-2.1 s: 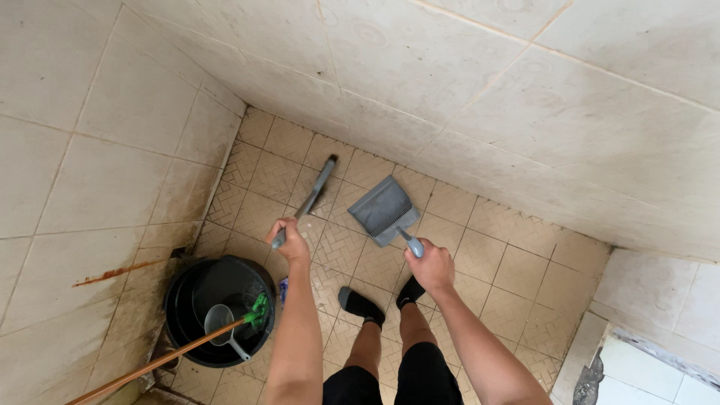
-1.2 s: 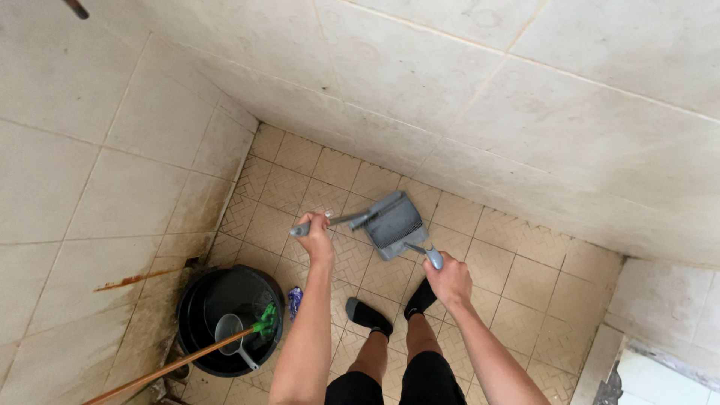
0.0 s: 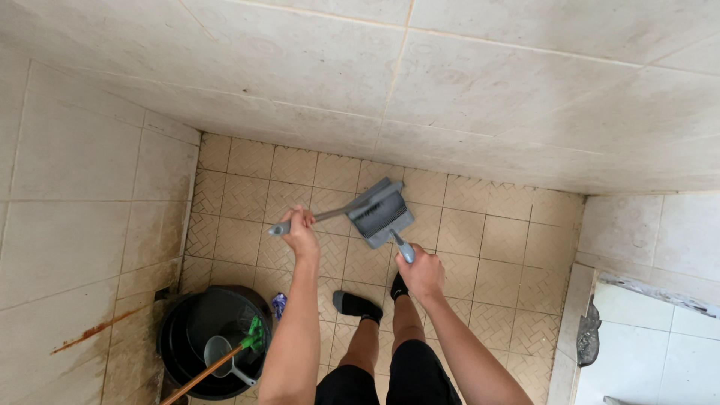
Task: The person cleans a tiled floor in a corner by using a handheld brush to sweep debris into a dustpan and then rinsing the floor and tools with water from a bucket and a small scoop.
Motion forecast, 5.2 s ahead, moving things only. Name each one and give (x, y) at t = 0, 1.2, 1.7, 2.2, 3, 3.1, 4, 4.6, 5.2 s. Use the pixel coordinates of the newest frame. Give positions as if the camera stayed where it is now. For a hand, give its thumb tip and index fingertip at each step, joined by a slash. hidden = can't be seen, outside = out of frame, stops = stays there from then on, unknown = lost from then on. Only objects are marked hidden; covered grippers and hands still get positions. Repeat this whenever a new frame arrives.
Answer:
gray broom: (343, 210) (343, 180) (339, 215) (340, 195) (373, 215) (372, 204) (366, 204) (361, 215) (365, 213)
gray long-handled dustpan: (382, 218) (382, 225) (374, 219) (390, 225) (403, 220) stops
left hand: (300, 208)/(303, 223) (332, 186)/(337, 197) (308, 226)/(314, 235) (318, 196)/(322, 210) (332, 212)/(334, 222) (328, 202)/(329, 214) (327, 204)/(329, 219) (343, 222)/(341, 233) (351, 223)/(350, 232)
right hand: (401, 254)/(406, 247) (410, 264)/(416, 257) (385, 261)/(392, 254) (408, 257)/(414, 252) (412, 261)/(419, 254) (413, 261)/(418, 256) (412, 265)/(417, 259) stops

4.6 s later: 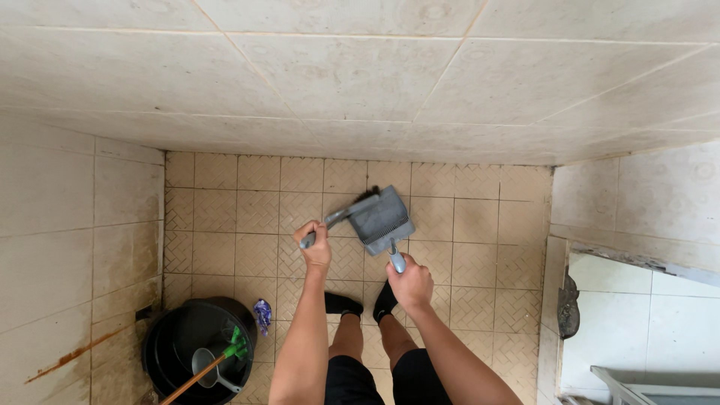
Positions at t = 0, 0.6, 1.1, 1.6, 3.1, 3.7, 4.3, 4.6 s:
gray broom: (339, 217) (343, 215) (343, 234) (353, 181) (387, 213) (399, 191) (380, 217) (382, 198)
gray long-handled dustpan: (381, 222) (384, 223) (378, 232) (390, 234) (414, 223) (423, 220) (408, 225) (402, 220)
left hand: (321, 225)/(320, 237) (329, 226)/(328, 235) (304, 229)/(306, 237) (338, 196)/(334, 205) (372, 219)/(370, 230) (389, 196)/(389, 211) (362, 229)/(363, 241) (366, 204)/(366, 217)
right hand: (392, 263)/(398, 256) (389, 265)/(396, 258) (387, 272)/(393, 265) (398, 287)/(407, 278) (424, 259)/(430, 254) (430, 253)/(434, 251) stops

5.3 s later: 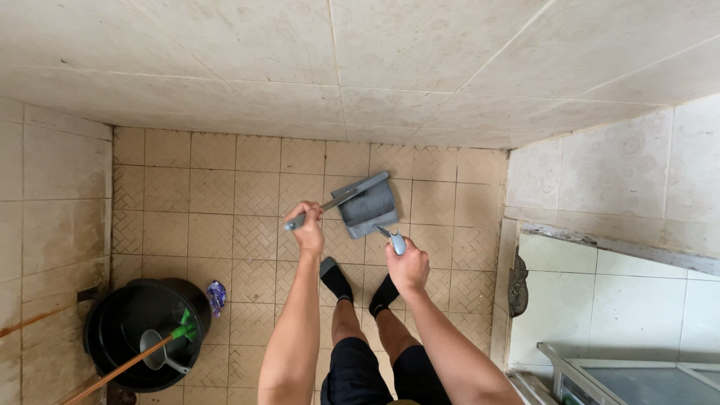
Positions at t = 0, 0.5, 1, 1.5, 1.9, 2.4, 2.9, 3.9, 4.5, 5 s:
gray broom: (342, 198) (340, 163) (340, 201) (346, 173) (351, 206) (352, 209) (340, 217) (358, 225) (356, 214) (375, 224)
gray long-handled dustpan: (368, 209) (369, 201) (372, 206) (371, 202) (374, 210) (382, 233) (377, 228) (393, 231) (390, 239) (410, 236)
left hand: (315, 208)/(313, 219) (334, 184)/(331, 190) (314, 212)/(315, 223) (335, 200)/(330, 210) (341, 222)/(335, 232) (332, 203)/(332, 215) (318, 238)/(324, 240) (344, 239)/(341, 249) (342, 207)/(340, 222) (366, 235)/(360, 245)
right hand: (390, 242)/(396, 239) (390, 244)/(396, 238) (390, 244)/(396, 239) (394, 239)/(399, 235) (393, 246)/(398, 242) (409, 263)/(415, 265) (409, 272)/(414, 268) (415, 277)/(420, 276) (417, 279)/(424, 277) (423, 277)/(429, 275)

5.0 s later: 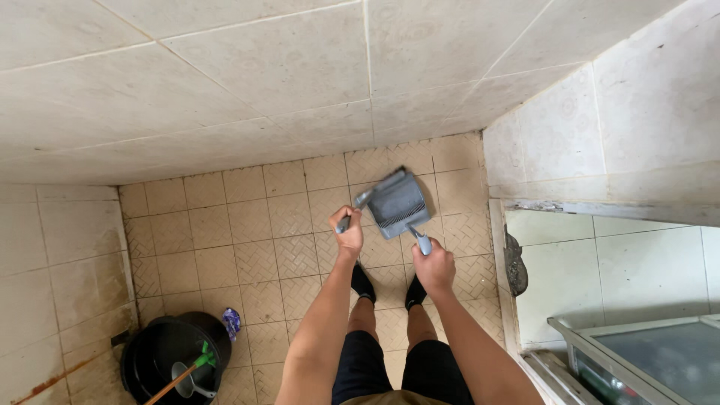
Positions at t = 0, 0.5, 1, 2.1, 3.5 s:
gray broom: (363, 199) (367, 192) (362, 212) (350, 222) (348, 200)
gray long-handled dustpan: (399, 206) (394, 213) (394, 216) (384, 227) (379, 228)
left hand: (357, 212)/(352, 222) (348, 188)/(351, 199) (343, 221)/(344, 233) (328, 225)/(332, 234) (341, 214)/(340, 224)
right hand: (416, 244)/(423, 242) (411, 249)/(418, 248) (407, 250)/(413, 246) (405, 262)/(411, 259) (405, 266)/(410, 262)

